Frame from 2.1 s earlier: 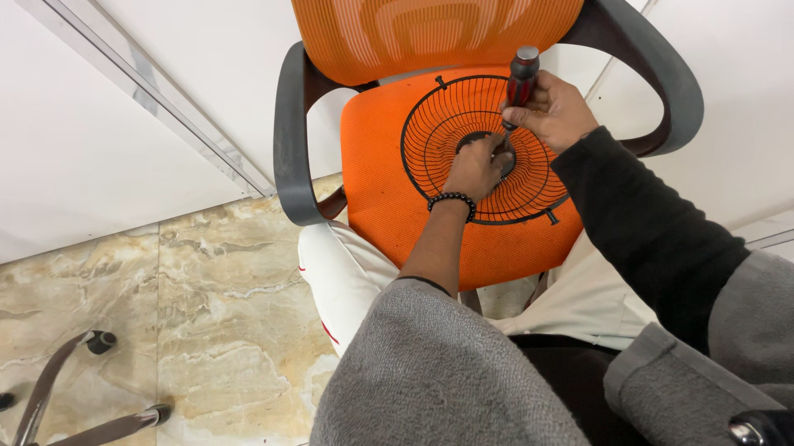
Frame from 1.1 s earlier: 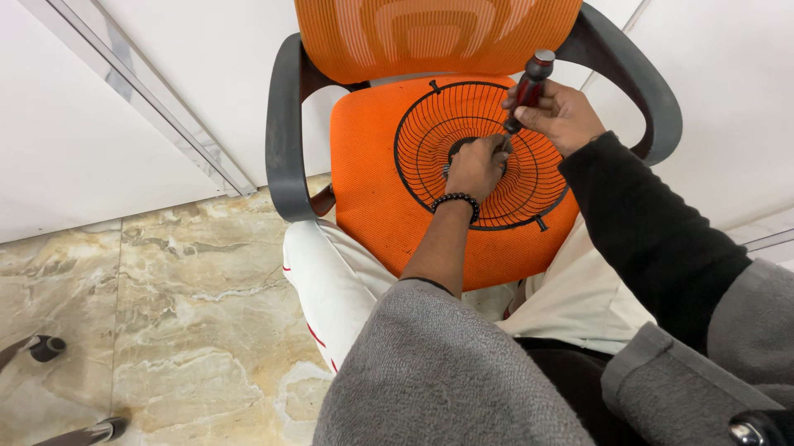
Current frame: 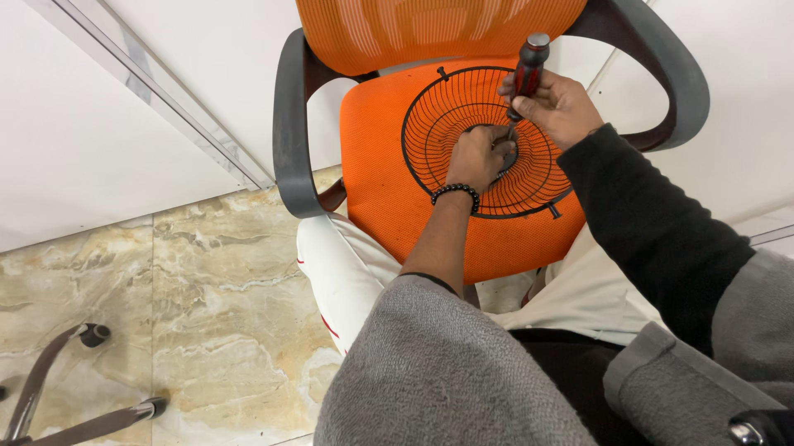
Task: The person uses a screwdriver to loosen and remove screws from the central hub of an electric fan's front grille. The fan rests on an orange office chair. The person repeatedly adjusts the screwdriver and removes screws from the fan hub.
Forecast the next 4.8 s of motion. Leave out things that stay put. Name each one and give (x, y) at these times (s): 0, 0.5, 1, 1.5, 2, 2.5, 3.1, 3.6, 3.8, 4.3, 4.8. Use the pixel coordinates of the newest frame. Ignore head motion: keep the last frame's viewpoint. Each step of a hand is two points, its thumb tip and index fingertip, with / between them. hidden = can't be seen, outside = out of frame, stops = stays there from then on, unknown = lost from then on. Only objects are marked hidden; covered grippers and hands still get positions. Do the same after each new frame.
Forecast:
right hand: (513, 106)/(510, 84) (526, 105)/(530, 82) (518, 110)/(524, 84) (513, 105)/(510, 82) (517, 104)/(519, 81) (512, 108)/(515, 88) (511, 107)/(514, 88) (514, 107)/(517, 85) (512, 104)/(512, 82) stops

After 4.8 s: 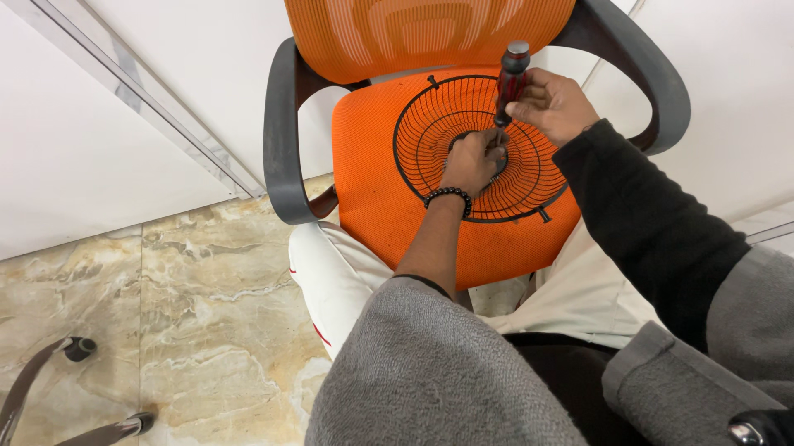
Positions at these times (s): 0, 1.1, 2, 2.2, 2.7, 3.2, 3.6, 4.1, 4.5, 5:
red and black screwdriver: (507, 94) (515, 91) (514, 90) (518, 92) (521, 87) (513, 87) (512, 89) (514, 89) (516, 91) (524, 91)

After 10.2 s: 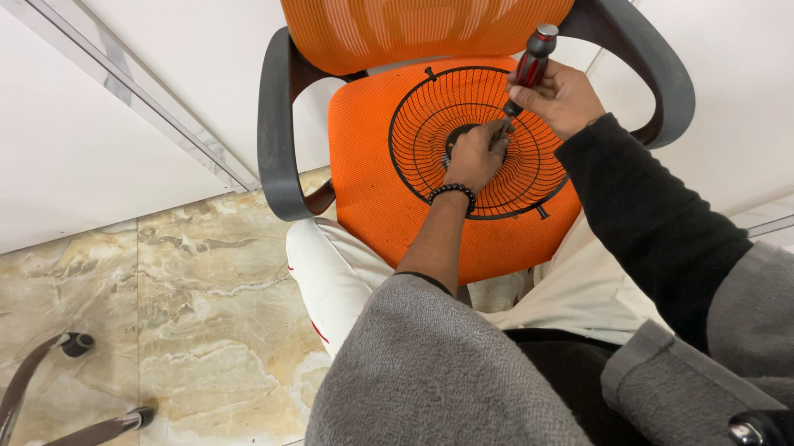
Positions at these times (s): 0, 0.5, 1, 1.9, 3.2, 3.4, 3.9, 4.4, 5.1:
red and black screwdriver: (526, 82) (523, 81) (521, 81) (519, 82) (530, 84) (517, 83) (521, 83) (516, 80) (577, 120)
left hand: (506, 142)/(509, 126) (506, 141)/(509, 125) (504, 139)/(506, 122) (502, 143)/(503, 131) (499, 151)/(502, 143) (495, 149)/(501, 144) (500, 153)/(500, 148) (497, 153)/(501, 147) (457, 126)/(454, 110)
right hand: (516, 94)/(516, 76) (515, 96)/(515, 79) (512, 92)/(514, 70) (513, 96)/(515, 74) (511, 100)/(524, 80) (514, 101)/(513, 79) (511, 103)/(517, 75) (511, 97)/(509, 75) (561, 129)/(579, 122)

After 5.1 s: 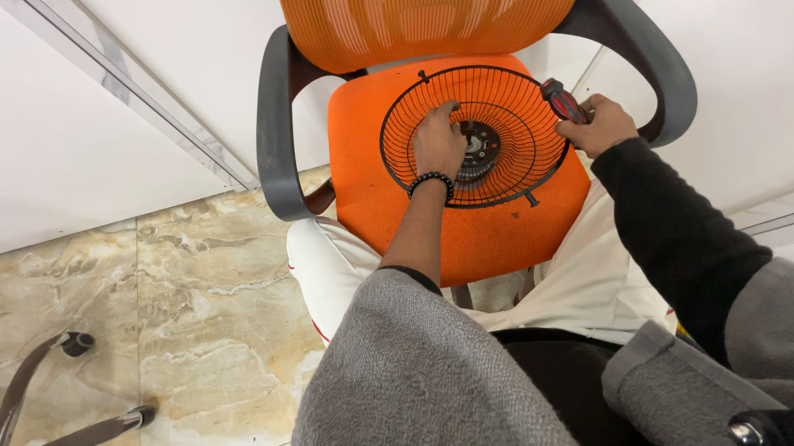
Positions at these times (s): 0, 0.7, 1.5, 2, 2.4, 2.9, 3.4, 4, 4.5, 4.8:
red and black screwdriver: (576, 118) (584, 125) (580, 125) (557, 98) (556, 105) (578, 84) (558, 68) (554, 71) (559, 75) (555, 78)
left hand: (455, 124)/(452, 107) (472, 128)/(475, 127) (403, 143)/(383, 133) (399, 161)/(379, 164) (411, 156)/(371, 120) (473, 160)/(466, 107) (488, 163)/(477, 120) (484, 166)/(475, 127) stops
right hand: (560, 126)/(578, 120) (565, 128)/(568, 130) (559, 129)/(561, 121) (533, 110)/(539, 104) (535, 115)/(540, 106) (551, 94)/(556, 78) (545, 57)/(543, 65) (540, 61)/(534, 77) (545, 66)/(545, 74) (540, 69)/(541, 76)

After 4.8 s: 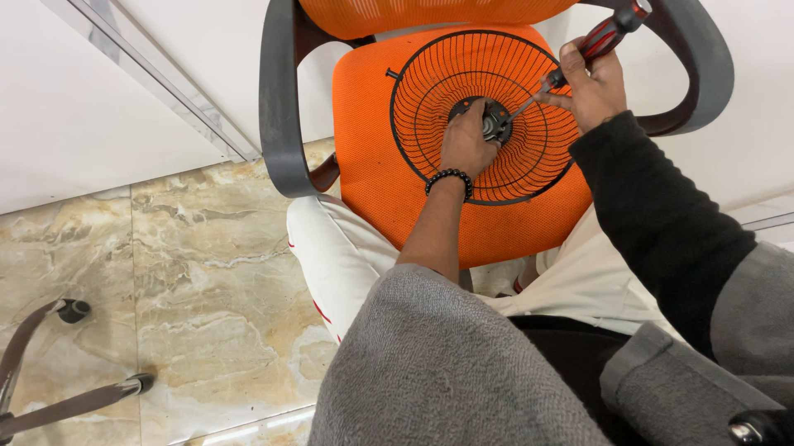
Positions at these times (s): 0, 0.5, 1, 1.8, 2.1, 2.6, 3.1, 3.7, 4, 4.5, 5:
red and black screwdriver: (581, 57) (584, 56) (574, 54) (564, 48) (561, 46) (561, 50) (562, 48) (557, 47) (557, 48) (561, 52) (554, 49)
right hand: (566, 45)/(566, 54) (567, 49)/(566, 58) (564, 59)/(563, 48) (558, 60)/(558, 43) (554, 60)/(557, 36) (546, 59)/(551, 41) (553, 61)/(556, 41) (552, 63)/(556, 38) (549, 64)/(554, 40) (539, 66)/(551, 50) (546, 68)/(549, 45)

